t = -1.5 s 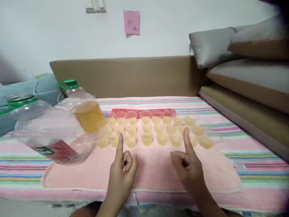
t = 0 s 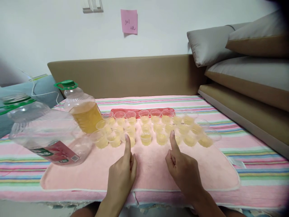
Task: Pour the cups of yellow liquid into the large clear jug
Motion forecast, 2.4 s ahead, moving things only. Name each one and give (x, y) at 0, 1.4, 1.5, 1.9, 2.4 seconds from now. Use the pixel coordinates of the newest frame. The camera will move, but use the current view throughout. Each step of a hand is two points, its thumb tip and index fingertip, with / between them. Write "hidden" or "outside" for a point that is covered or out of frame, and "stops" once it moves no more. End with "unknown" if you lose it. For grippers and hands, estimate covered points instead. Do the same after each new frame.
left hand: (131, 156)/(126, 136) (134, 153)/(115, 135) stops
right hand: (175, 152)/(174, 132) (168, 155)/(182, 132) stops

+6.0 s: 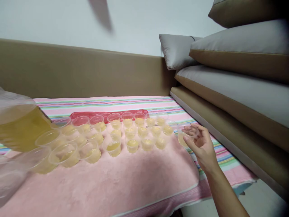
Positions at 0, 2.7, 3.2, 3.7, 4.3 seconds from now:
small clear plastic cup: (187, 137) (147, 136) (145, 136) (145, 138) (142, 138)
right hand: (183, 136)/(191, 125) (141, 144)/(138, 128) (140, 143)/(134, 128) (141, 142)/(132, 128) (142, 142)/(131, 132)

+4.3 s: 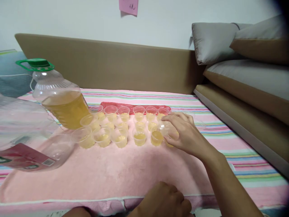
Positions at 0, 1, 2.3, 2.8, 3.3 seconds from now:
small clear plastic cup: (168, 131) (165, 131) (166, 128) (167, 123) (167, 123)
left hand: outside/(181, 210) outside/(179, 212) (162, 134)/(158, 111) (162, 131)/(156, 111) (162, 131)/(157, 113)
right hand: (169, 134)/(160, 123) (162, 133)/(158, 123) (166, 135)/(165, 116) (186, 119)/(173, 114) (190, 119)/(173, 113)

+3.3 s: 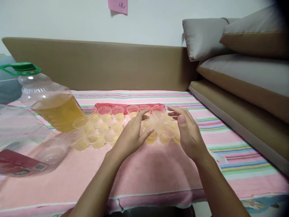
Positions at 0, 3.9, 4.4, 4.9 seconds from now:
right hand: (177, 116)/(162, 111) (161, 125)/(174, 110) (160, 125)/(166, 117) (160, 128)/(168, 114)

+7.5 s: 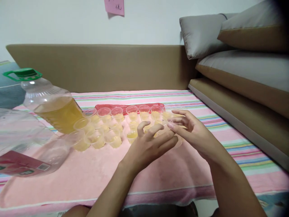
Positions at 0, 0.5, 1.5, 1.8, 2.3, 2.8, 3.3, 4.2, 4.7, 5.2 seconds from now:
small clear plastic cup: (172, 130) (173, 128) (214, 129) (213, 129) (209, 126) stops
small clear plastic cup: hidden hidden (179, 134) (179, 134) (179, 134) (179, 134) (186, 134) (167, 124) (164, 127) (163, 128)
left hand: (163, 136)/(175, 139) (164, 138)/(177, 141) outside outside outside outside outside outside unknown
right hand: (167, 122)/(170, 112) (172, 120)/(174, 109) (213, 122)/(228, 118) (210, 124)/(226, 120) (197, 133)/(200, 126) (180, 136)/(184, 126) (187, 134)/(190, 125) (162, 130)/(165, 115) (158, 133)/(158, 120) (159, 134)/(157, 120)

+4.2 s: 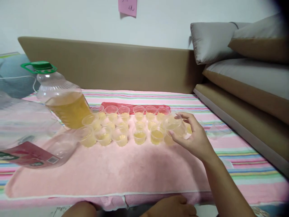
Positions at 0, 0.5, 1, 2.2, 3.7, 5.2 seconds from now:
small clear plastic cup: (175, 126) (171, 129) (170, 130) (167, 133) (164, 122) (162, 123)
right hand: (171, 131)/(176, 116) (167, 134)/(168, 121) (167, 135)/(166, 121) (169, 132)/(158, 123) (181, 116)/(177, 112) (184, 115)/(173, 110)

